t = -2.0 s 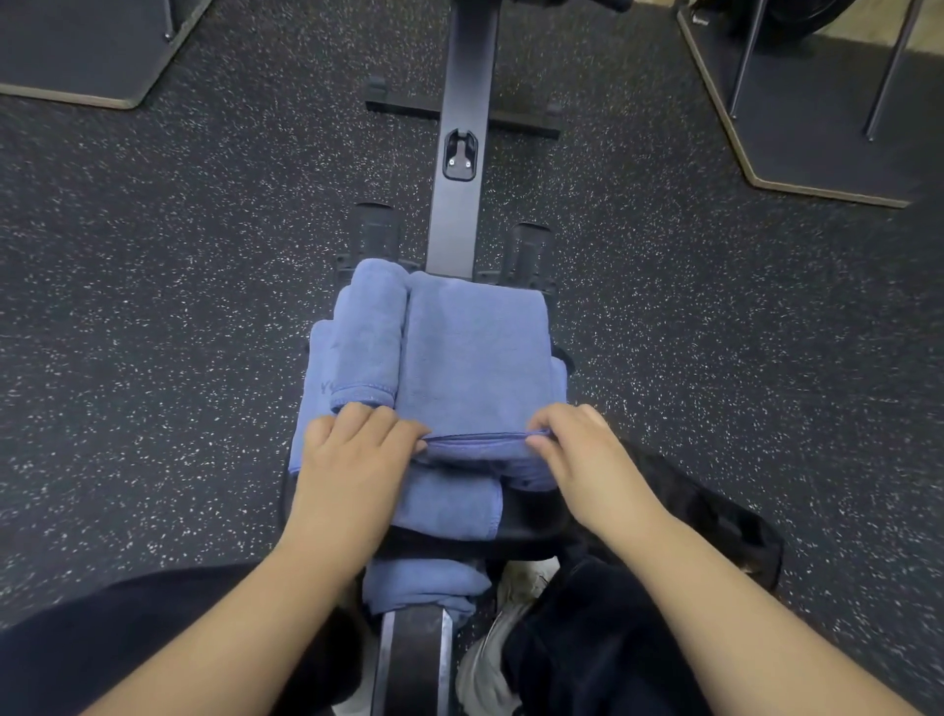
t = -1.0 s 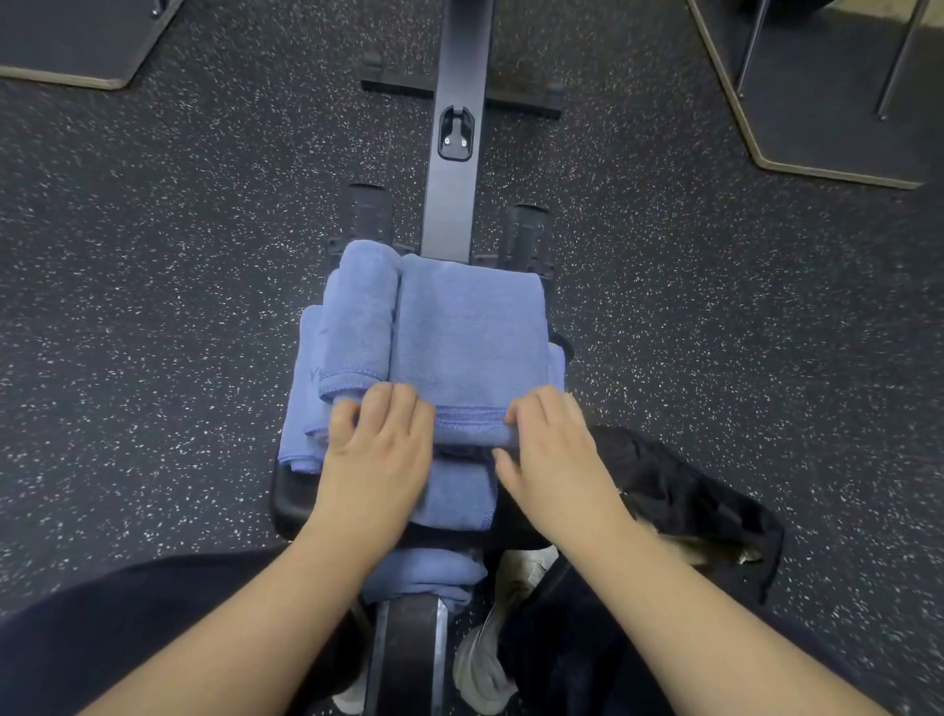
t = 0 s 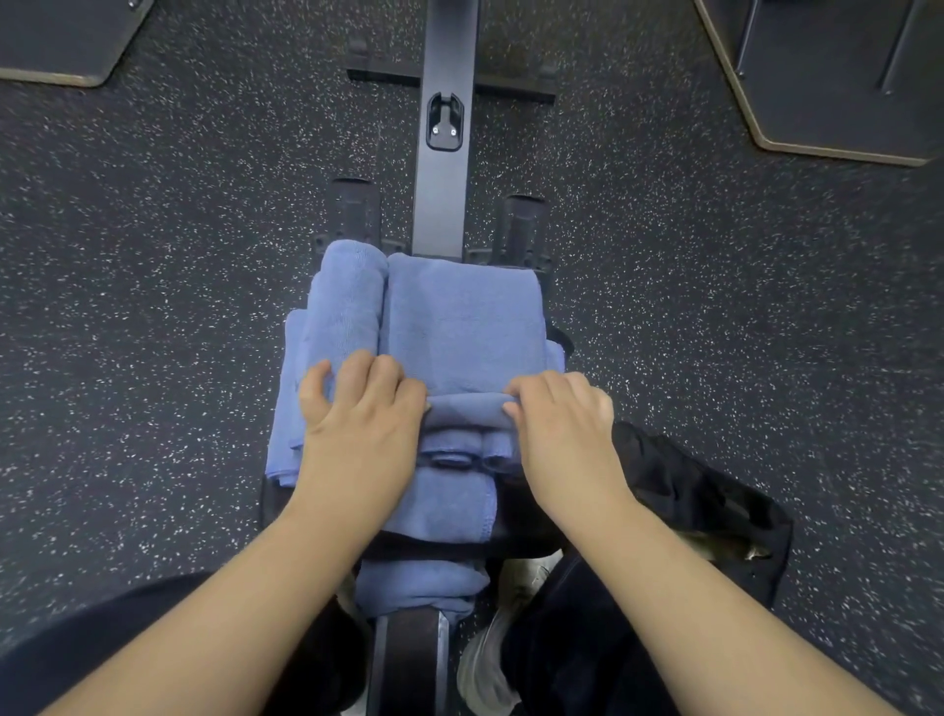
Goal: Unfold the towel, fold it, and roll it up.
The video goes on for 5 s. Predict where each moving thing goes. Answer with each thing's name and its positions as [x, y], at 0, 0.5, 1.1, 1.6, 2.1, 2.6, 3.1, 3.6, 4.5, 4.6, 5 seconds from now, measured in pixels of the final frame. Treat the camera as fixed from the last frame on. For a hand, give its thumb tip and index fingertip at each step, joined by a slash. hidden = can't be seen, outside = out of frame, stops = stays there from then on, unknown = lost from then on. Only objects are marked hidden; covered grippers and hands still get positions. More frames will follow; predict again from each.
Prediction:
blue microfiber towel: [465, 351] [463, 345] [463, 343] [463, 337] [466, 326] [465, 326] [472, 313] [474, 353] stops
left hand: [382, 408]/[395, 412] [410, 396]/[417, 397] [391, 383]/[405, 392] [392, 375]/[404, 376] [397, 363]/[411, 348] [398, 361]/[411, 349] [391, 343]/[436, 303] [384, 421]/[432, 391] [378, 420]/[402, 412] [396, 416]/[415, 411] [448, 432]/[427, 406]
right hand: [515, 393]/[514, 409] [514, 408]/[505, 398] [503, 402]/[498, 385] [500, 369]/[505, 364] [506, 359]/[497, 353] [491, 355]/[493, 344] [515, 336]/[510, 323] [518, 411]/[518, 393] [528, 391]/[522, 383] [529, 387]/[522, 381] [535, 385]/[534, 390]

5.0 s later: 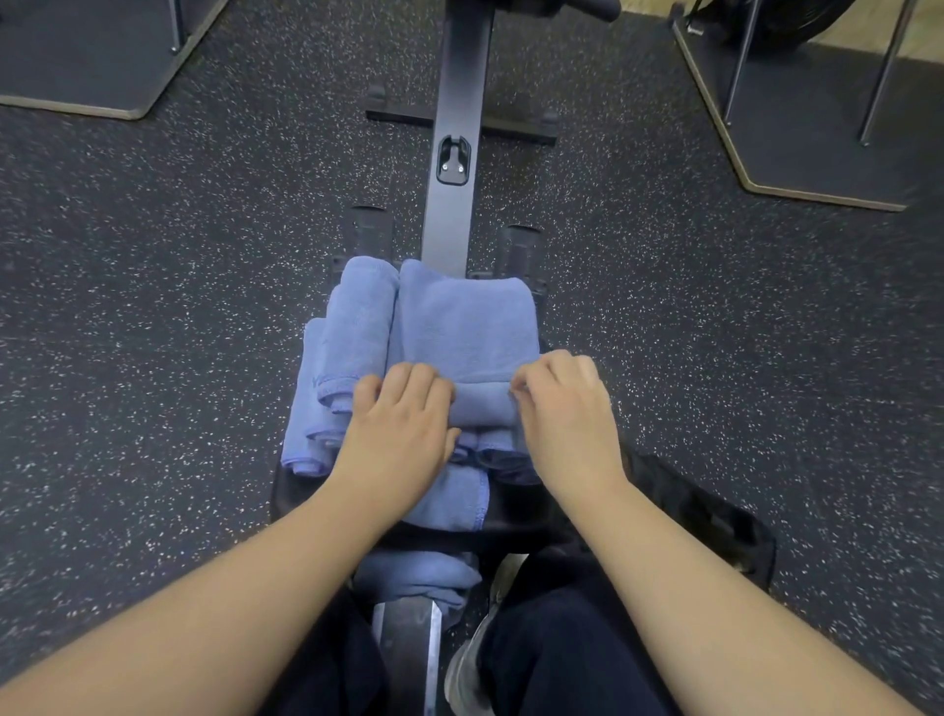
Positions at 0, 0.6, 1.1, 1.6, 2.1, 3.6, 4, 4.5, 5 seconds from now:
blue microfiber towel: [469, 359] [467, 349] [466, 342] [466, 337] [464, 327] [464, 315] [468, 341] [473, 393] [472, 379]
left hand: [448, 425]/[430, 403] [429, 390]/[431, 382] [428, 379]/[439, 366] [446, 409]/[431, 358] [450, 361]/[435, 350] [430, 341]/[440, 313] [422, 370]/[445, 336] [426, 425]/[425, 409] [432, 408]/[452, 387]
right hand: [525, 387]/[524, 391] [507, 398]/[499, 375] [505, 369]/[494, 363] [497, 345]/[495, 340] [496, 374]/[487, 345] [496, 330]/[484, 319] [504, 364]/[492, 343] [499, 439]/[496, 406] [501, 373]/[499, 374]

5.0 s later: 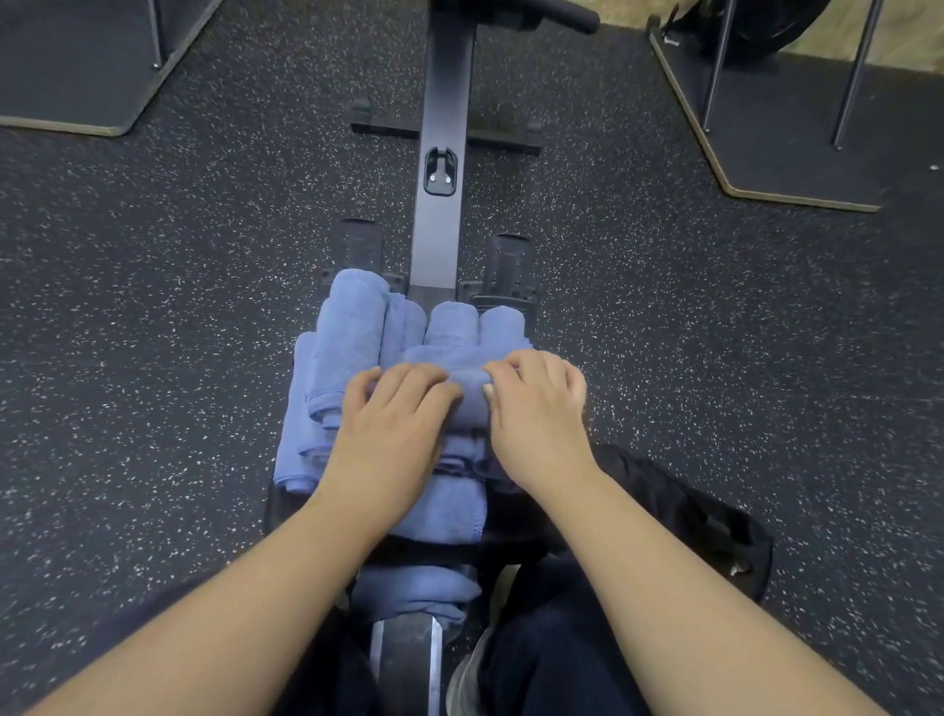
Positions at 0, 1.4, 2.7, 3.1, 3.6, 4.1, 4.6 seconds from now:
blue microfiber towel: [466, 390] [445, 353] [414, 346] [411, 348] [415, 355] stops
blue microfiber towel: [416, 592] [416, 592] [416, 592] [416, 592] [416, 592] [418, 594] [435, 610]
left hand: [427, 420]/[446, 398] [445, 352]/[449, 293] [373, 361]/[375, 316] [358, 397]/[363, 343] [393, 579]/[410, 533] [442, 625]/[442, 575] [392, 676]/[444, 609]
right hand: [495, 383]/[492, 384] [460, 364]/[459, 326] [407, 350]/[426, 331] [400, 379]/[421, 331] [450, 535]/[460, 466] [503, 569]/[482, 526] [489, 589]/[467, 556]

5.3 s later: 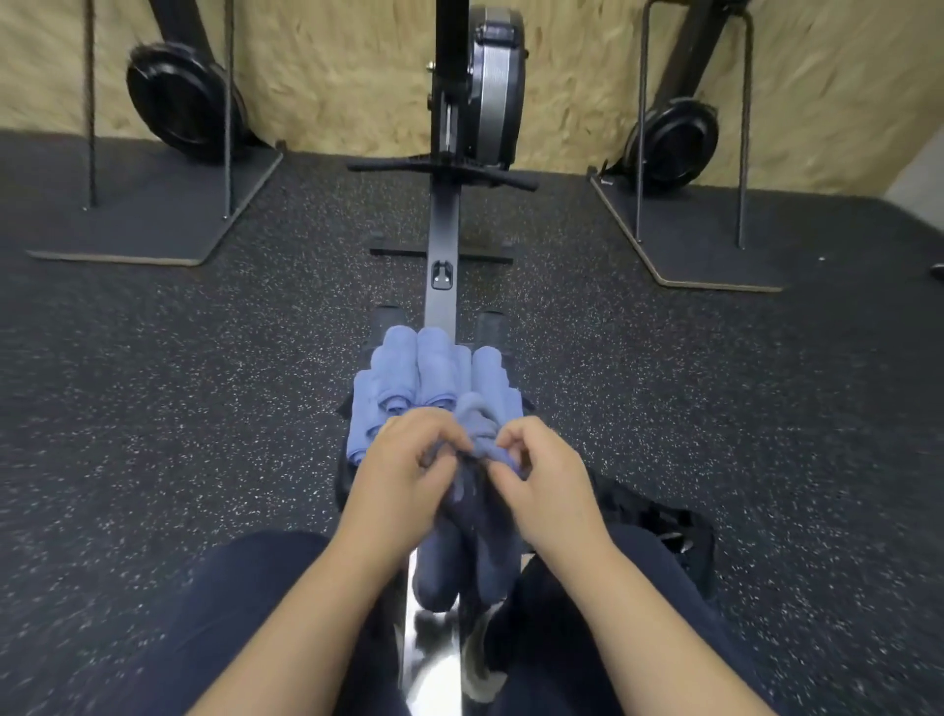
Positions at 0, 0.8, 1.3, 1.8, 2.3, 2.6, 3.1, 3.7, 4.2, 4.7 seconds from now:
blue microfiber towel: [469, 502] [490, 582] [508, 565] [485, 505] [409, 594] [453, 571] [571, 487] [480, 681] [505, 603] [484, 523]
left hand: [449, 455]/[473, 442] [522, 376]/[512, 365] [420, 374]/[456, 359] [335, 349]/[344, 374] [449, 260]/[501, 213] [492, 275]/[516, 192] [461, 340]/[448, 343] [551, 352]/[572, 252] [441, 290]/[460, 328] [303, 225]/[329, 206]
right hand: [487, 462]/[500, 460] [553, 341]/[577, 342] [677, 341]/[699, 331] [732, 293]/[741, 243] [490, 336]/[426, 261] [585, 240]/[544, 217] [810, 188]/[766, 202] [565, 326]/[559, 315] [619, 335]/[618, 295] [659, 294]/[688, 261]

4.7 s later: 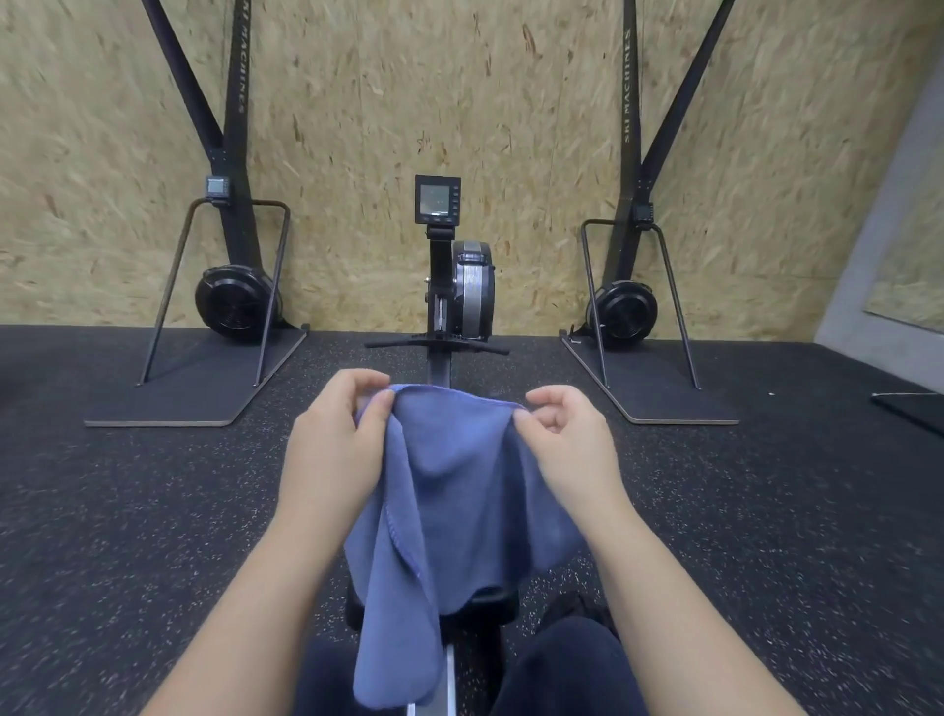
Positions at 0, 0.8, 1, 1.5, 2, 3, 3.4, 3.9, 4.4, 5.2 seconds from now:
blue microfiber towel: [450, 509] [422, 537] [415, 531] [476, 561] [444, 574] [458, 557] [508, 508] [513, 495] [524, 516] [514, 520]
left hand: [387, 390]/[397, 385] [417, 400]/[420, 408] [403, 393]/[406, 400] [416, 457]/[467, 438] [460, 444]/[462, 457] [467, 435]/[465, 437] [420, 429]/[426, 425] [385, 435]/[406, 424] [406, 468]/[386, 458] [398, 445]/[367, 459]
right hand: [517, 409]/[526, 396] [465, 438]/[464, 409] [473, 432]/[479, 443] [472, 425]/[463, 426] [466, 425]/[455, 441] [507, 405]/[491, 408] [623, 377]/[600, 374] [665, 375]/[644, 373] [661, 380]/[637, 381] [679, 397]/[661, 392]

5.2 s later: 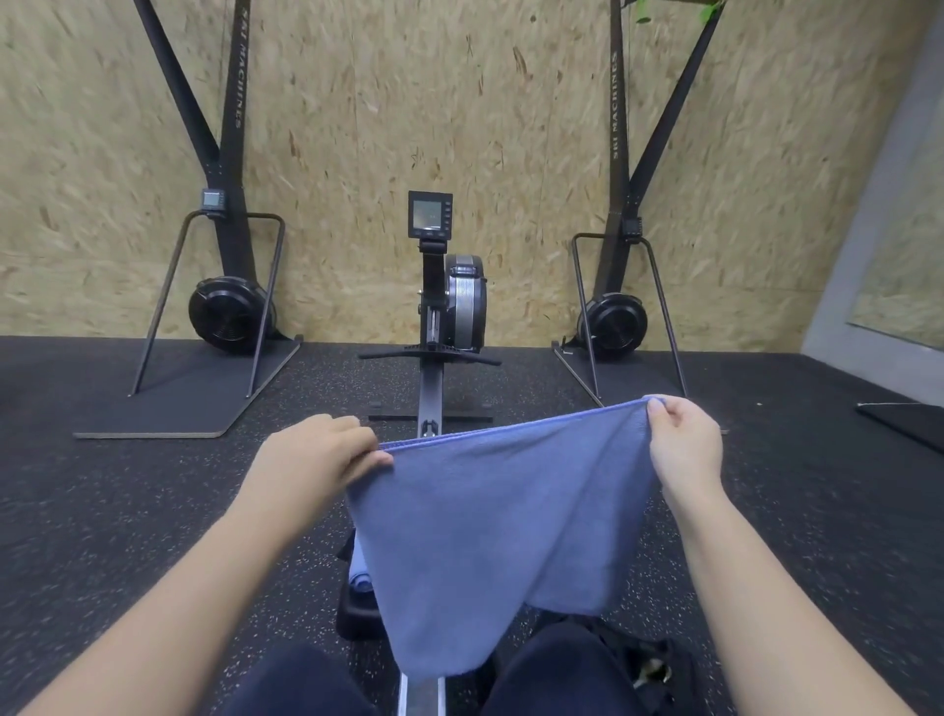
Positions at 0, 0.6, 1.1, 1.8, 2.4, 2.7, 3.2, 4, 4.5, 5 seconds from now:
blue microfiber towel: [499, 524] [495, 484] [484, 510] [463, 556] [462, 558] [438, 581] [450, 569] [503, 529] [449, 526] [438, 550]
left hand: [387, 451]/[358, 466] [325, 434]/[339, 424] [335, 420]/[334, 424] [353, 394]/[362, 395] [446, 432]/[468, 431] [452, 425]/[450, 429] [464, 419]/[449, 427] [425, 496]/[429, 464] [412, 448]/[395, 445] [398, 456]/[394, 433]
right hand: [656, 405]/[639, 401] [650, 389]/[633, 388] [638, 397]/[622, 396] [602, 380]/[602, 406] [467, 407]/[459, 413] [466, 421]/[441, 419] [453, 431]/[444, 424] [546, 389]/[533, 389] [543, 407]/[535, 417] [519, 429]/[511, 422]

